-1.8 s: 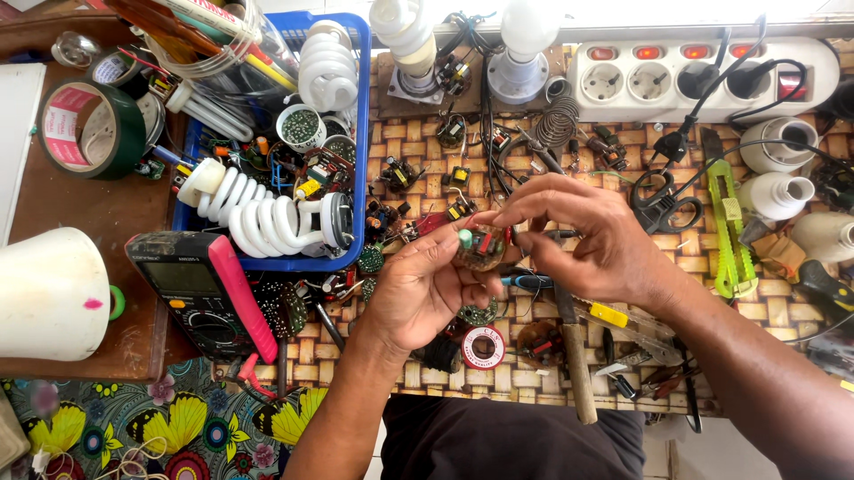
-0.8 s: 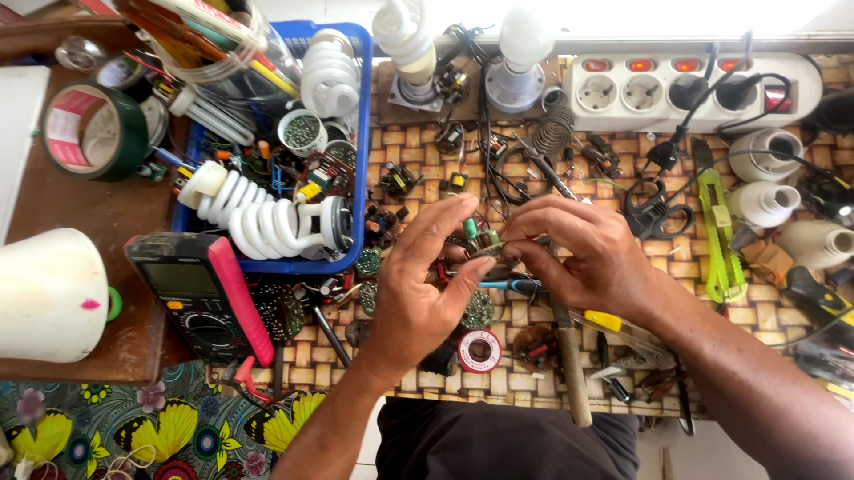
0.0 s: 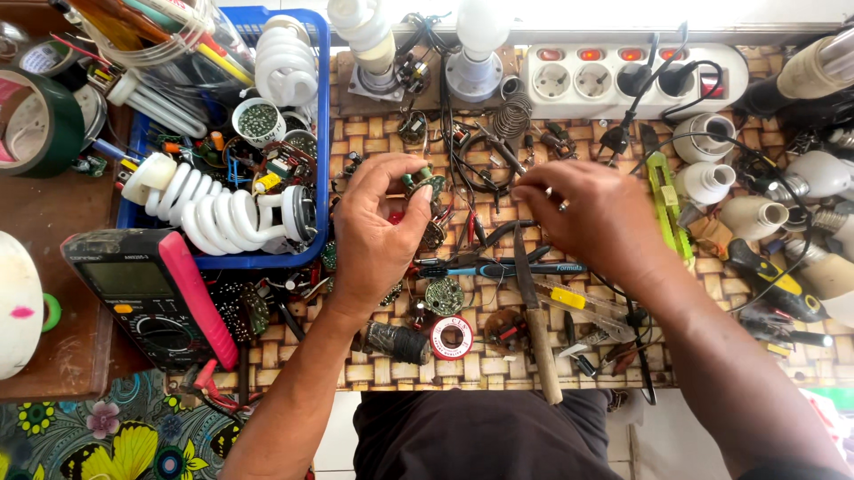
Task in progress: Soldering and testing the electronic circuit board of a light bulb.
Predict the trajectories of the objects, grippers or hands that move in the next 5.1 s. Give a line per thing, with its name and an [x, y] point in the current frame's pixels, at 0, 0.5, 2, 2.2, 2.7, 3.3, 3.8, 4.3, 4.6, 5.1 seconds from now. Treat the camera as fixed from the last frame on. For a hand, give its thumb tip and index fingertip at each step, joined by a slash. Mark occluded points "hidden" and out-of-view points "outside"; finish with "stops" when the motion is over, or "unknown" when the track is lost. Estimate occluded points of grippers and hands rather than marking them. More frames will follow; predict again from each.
small round green circuit board: [423, 184] [414, 183] [431, 175] [426, 175] [423, 179] [426, 181] [434, 191] [437, 195] stops
soldering iron with black and white handle: [518, 165] [507, 156] [538, 184] [529, 185] [519, 196] [522, 197] [531, 200] [532, 202] [535, 204] [544, 194]
left hand: [425, 190]/[423, 167] [414, 188]/[411, 165] [420, 161]/[429, 155] [413, 158]/[425, 154] [412, 160]/[429, 160] [413, 160]/[433, 158] [426, 171]/[437, 165] [431, 175]/[438, 165] [433, 181]/[443, 172] [436, 185]/[446, 173]
right hand: [522, 190]/[520, 185] [497, 203]/[488, 187] [547, 207]/[554, 177] [552, 203]/[553, 177] [530, 211]/[545, 192] [528, 215]/[547, 193] [540, 224]/[555, 197] [545, 225]/[554, 196] [548, 225]/[556, 197] [552, 218]/[559, 195]

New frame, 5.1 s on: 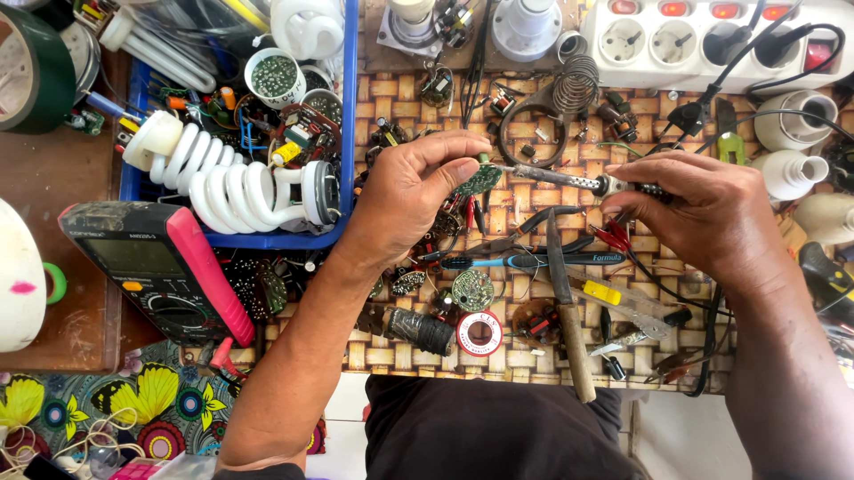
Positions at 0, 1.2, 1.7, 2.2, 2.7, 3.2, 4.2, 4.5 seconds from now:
small round green circuit board: [478, 177] [474, 185] [481, 186] [483, 186] [486, 188] [482, 185] [488, 187] [493, 185]
soldering iron with black and white handle: [607, 185] [611, 181] [615, 182] [616, 182] [617, 180] [616, 180] [615, 175] [622, 172]
right hand: [603, 207]/[616, 181] [606, 201]/[621, 175] [611, 204]/[624, 172] [612, 201]/[625, 170] [613, 203]/[625, 169] [610, 202]/[627, 172] [609, 192]/[623, 165] [611, 189]/[628, 162]

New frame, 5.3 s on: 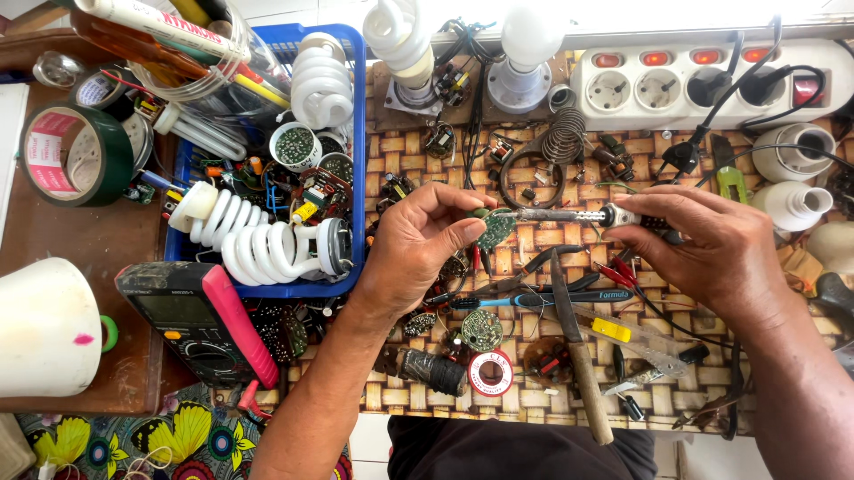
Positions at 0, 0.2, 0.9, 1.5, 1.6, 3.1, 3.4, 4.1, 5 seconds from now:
soldering iron with black and white handle: [615, 215] [612, 215] [609, 218] [603, 224] stops
left hand: [481, 229]/[474, 210] [482, 230]/[471, 208] [469, 211]/[480, 201] [470, 211]/[479, 204] [473, 212]/[482, 207] [476, 219]/[484, 211] [475, 220]/[483, 212] [473, 217]/[478, 212] [469, 213]/[471, 205]
right hand: [608, 234]/[621, 206] [605, 235]/[618, 206] [601, 236]/[612, 210] [597, 243]/[610, 218] [597, 248]/[609, 216] [600, 253]/[607, 226] [599, 253]/[607, 224] [601, 251]/[607, 222] [595, 244]/[606, 220]

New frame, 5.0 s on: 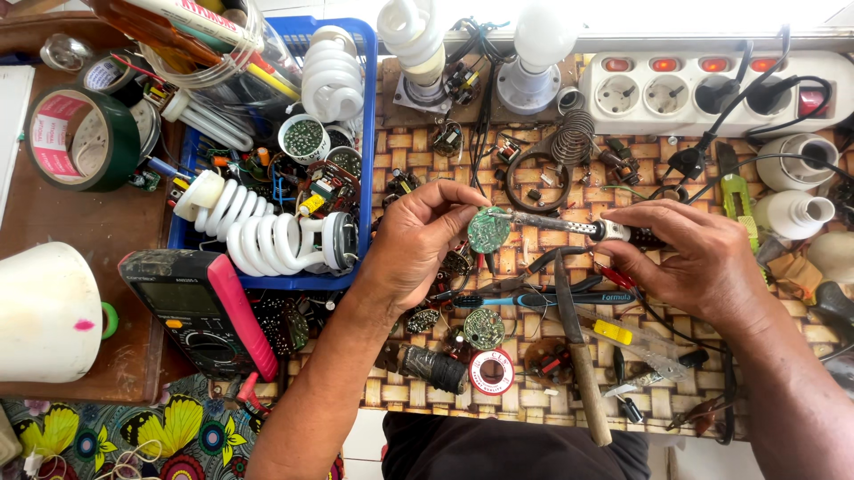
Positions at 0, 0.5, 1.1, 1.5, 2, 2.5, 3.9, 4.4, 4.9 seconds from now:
small round green circuit board: [488, 229] [492, 224] [493, 221] [490, 216] [486, 210] [488, 205] [479, 202] [478, 206] [496, 198]
left hand: [476, 211]/[479, 203] [474, 209]/[474, 199] [472, 215]/[470, 203] [468, 210]/[466, 198] [464, 201]/[462, 191] [467, 203]/[465, 188] [470, 207]/[468, 190] [471, 206]/[470, 191] [489, 190]/[494, 180]
right hand: [601, 246]/[613, 222] [600, 249]/[610, 223] [592, 253]/[610, 223] [591, 251]/[611, 226] [585, 251]/[607, 227] [584, 248]/[605, 222] [585, 243]/[611, 220] [588, 243]/[611, 221] [607, 234]/[629, 212]

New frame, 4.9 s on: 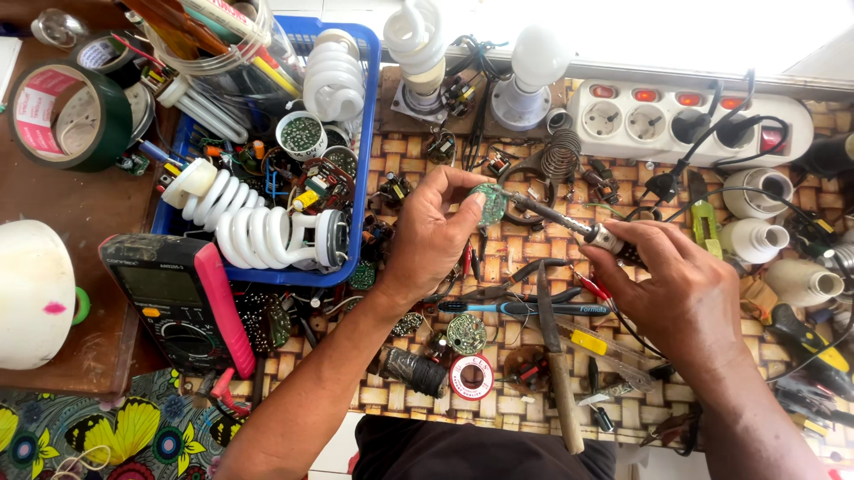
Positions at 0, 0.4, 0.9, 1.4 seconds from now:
small round green circuit board: [487, 204] [482, 206] [477, 204] [468, 203]
left hand: [481, 196]/[486, 187] [475, 198]/[476, 190] [471, 200]/[477, 188] [490, 217]/[474, 189]

